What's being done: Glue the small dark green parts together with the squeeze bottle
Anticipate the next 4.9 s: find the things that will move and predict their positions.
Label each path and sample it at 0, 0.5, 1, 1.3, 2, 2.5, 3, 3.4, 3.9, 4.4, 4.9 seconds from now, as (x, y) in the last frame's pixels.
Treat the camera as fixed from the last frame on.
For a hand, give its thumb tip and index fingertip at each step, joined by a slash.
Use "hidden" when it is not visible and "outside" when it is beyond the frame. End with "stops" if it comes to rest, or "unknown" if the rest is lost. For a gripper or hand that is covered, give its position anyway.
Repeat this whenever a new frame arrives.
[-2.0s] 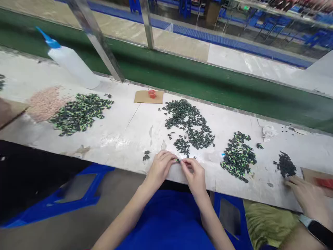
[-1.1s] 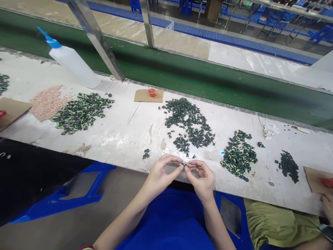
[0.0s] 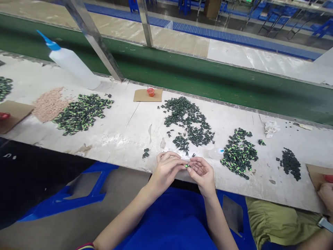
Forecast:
small squeeze bottle with blue tip: (215, 153) (215, 153) (216, 153) (218, 155) (214, 160) (199, 162) (199, 162) (198, 161) (198, 161) (198, 161) (216, 158)
small dark and lime green assembly: (187, 166) (235, 164) hidden hidden hidden hidden hidden hidden hidden hidden hidden
small dark and lime green assembly: hidden hidden hidden (154, 151) (168, 159) (178, 164) (180, 163) (180, 163) (180, 163) (180, 163) (179, 161)
left hand: (182, 164)/(187, 165) (164, 153)/(166, 147) (149, 146)/(157, 147) (151, 147)/(158, 146) (176, 161)/(181, 165) (176, 165)/(177, 162) (177, 164)/(180, 157) (179, 162)/(179, 160) (178, 163)/(178, 161) (178, 163)/(178, 161) (179, 161)/(180, 158)
right hand: (188, 167)/(190, 161) (231, 164)/(235, 162) (208, 154)/(214, 149) (216, 158)/(217, 155) (214, 159)/(211, 156) (198, 160)/(197, 161) (197, 160)/(197, 162) (196, 158)/(197, 163) (197, 158)/(196, 162) (198, 157)/(197, 163) (210, 159)/(217, 158)

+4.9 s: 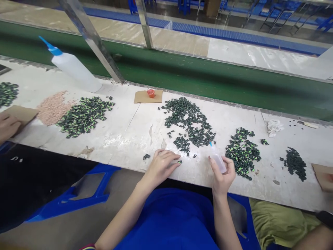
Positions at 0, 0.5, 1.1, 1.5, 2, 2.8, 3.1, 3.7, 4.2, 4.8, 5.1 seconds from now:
small squeeze bottle with blue tip: (217, 159) (213, 153) stops
small dark and lime green assembly: (180, 162) (180, 162) (180, 162) (180, 162) (182, 164) (188, 168) (191, 170) (190, 171) (187, 171) (185, 167) (185, 168)
tiny dark green part: hidden hidden (192, 163) (188, 162) (184, 164) hidden hidden hidden hidden hidden hidden
left hand: (180, 162)/(181, 159) (194, 156)/(195, 158) (190, 162)/(192, 164) (179, 164)/(180, 159) (179, 164)/(182, 163) (185, 169)/(188, 169) (188, 171)/(192, 170) (182, 166)/(190, 171) (180, 167)/(188, 170) (181, 163)/(187, 165) (179, 162)/(188, 167)
right hand: (211, 160)/(218, 159) (205, 155)/(219, 148) (193, 165)/(192, 164) (190, 163)/(187, 163) (185, 164)/(183, 165) (188, 171)/(190, 167) (191, 170)/(196, 167) (189, 172)/(192, 164) (187, 171)/(189, 166) (188, 170)/(189, 159) (186, 171)/(188, 158)

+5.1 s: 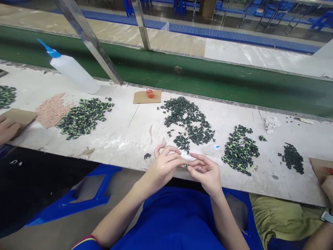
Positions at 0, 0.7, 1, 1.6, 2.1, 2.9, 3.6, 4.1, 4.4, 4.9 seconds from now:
small dark and lime green assembly: (186, 165) (186, 165) (187, 165) (191, 170) (214, 179) (201, 169) (184, 157) (180, 151) (180, 153) hidden
left hand: (180, 159)/(188, 164) (180, 162)/(187, 165) (183, 161)/(188, 163) (184, 166)/(193, 170) (190, 153)/(192, 158) (201, 182)/(205, 174) (183, 154)/(182, 150) (180, 149)/(178, 146) (181, 151)/(180, 149) (191, 146)/(198, 143)
right hand: (187, 168)/(189, 155) (186, 167)/(191, 158) (188, 166)/(192, 158) (191, 171)/(194, 163) (214, 182)/(213, 177) (202, 176)/(205, 161) (187, 158)/(190, 144) (181, 152)/(184, 140) (180, 154)/(183, 143) (239, 159)/(240, 157)

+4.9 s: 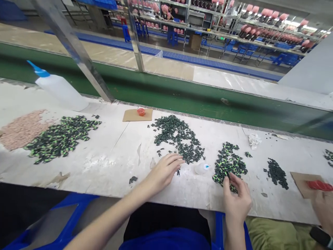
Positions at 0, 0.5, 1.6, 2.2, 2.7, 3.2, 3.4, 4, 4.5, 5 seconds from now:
small squeeze bottle with blue tip: (201, 168) (202, 169) (188, 160) (197, 175) (188, 173) (187, 173) (187, 173) (186, 173) (187, 174) (196, 168)
small dark and lime green assembly: hidden hidden (152, 161) (168, 174) stops
left hand: (180, 166)/(187, 162) (192, 162)/(197, 148) (151, 162)/(154, 165) (165, 172)/(169, 168) (165, 173)/(169, 169) (166, 173)/(168, 171) (166, 173)/(168, 171) (166, 173)/(168, 171) (166, 173)/(168, 172) (158, 169)/(161, 167)
right hand: (227, 177)/(228, 175) (196, 169)/(202, 161) (181, 164)/(182, 161) (201, 173)/(196, 173) (190, 171)/(190, 177) (189, 170)/(189, 178) (189, 170)/(190, 178) (188, 170)/(189, 177) (189, 170)/(191, 179) (191, 171)/(203, 171)

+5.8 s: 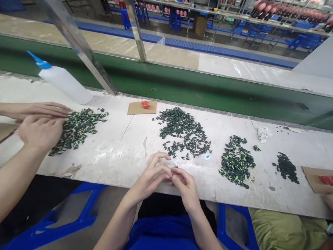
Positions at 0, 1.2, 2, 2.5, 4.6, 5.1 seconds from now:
left hand: (165, 169)/(167, 176) (181, 169)/(182, 167) (185, 173)/(186, 170) (184, 177)/(187, 175) (107, 122)/(82, 114) (106, 118)/(99, 114)
right hand: (172, 175)/(168, 171) (189, 171)/(186, 168) (188, 174)/(186, 173) (188, 178)/(188, 164) unknown

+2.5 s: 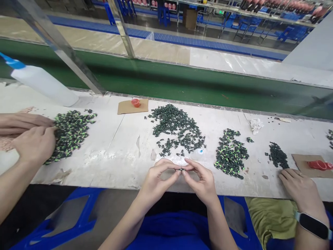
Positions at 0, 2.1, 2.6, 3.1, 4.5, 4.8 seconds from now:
small squeeze bottle with blue tip: (197, 153) (197, 153) (197, 153) (197, 153) (206, 156) (210, 157)
small dark and lime green assembly: hidden hidden hidden hidden (190, 170) (177, 164)
handful of dark and lime green parts: hidden hidden hidden (82, 117) (140, 154) (140, 154)
left hand: (179, 172)/(182, 170) (96, 122)/(68, 116) (94, 119)/(87, 115) (90, 119)/(86, 116) (188, 170)/(190, 168) (175, 164)/(178, 165)

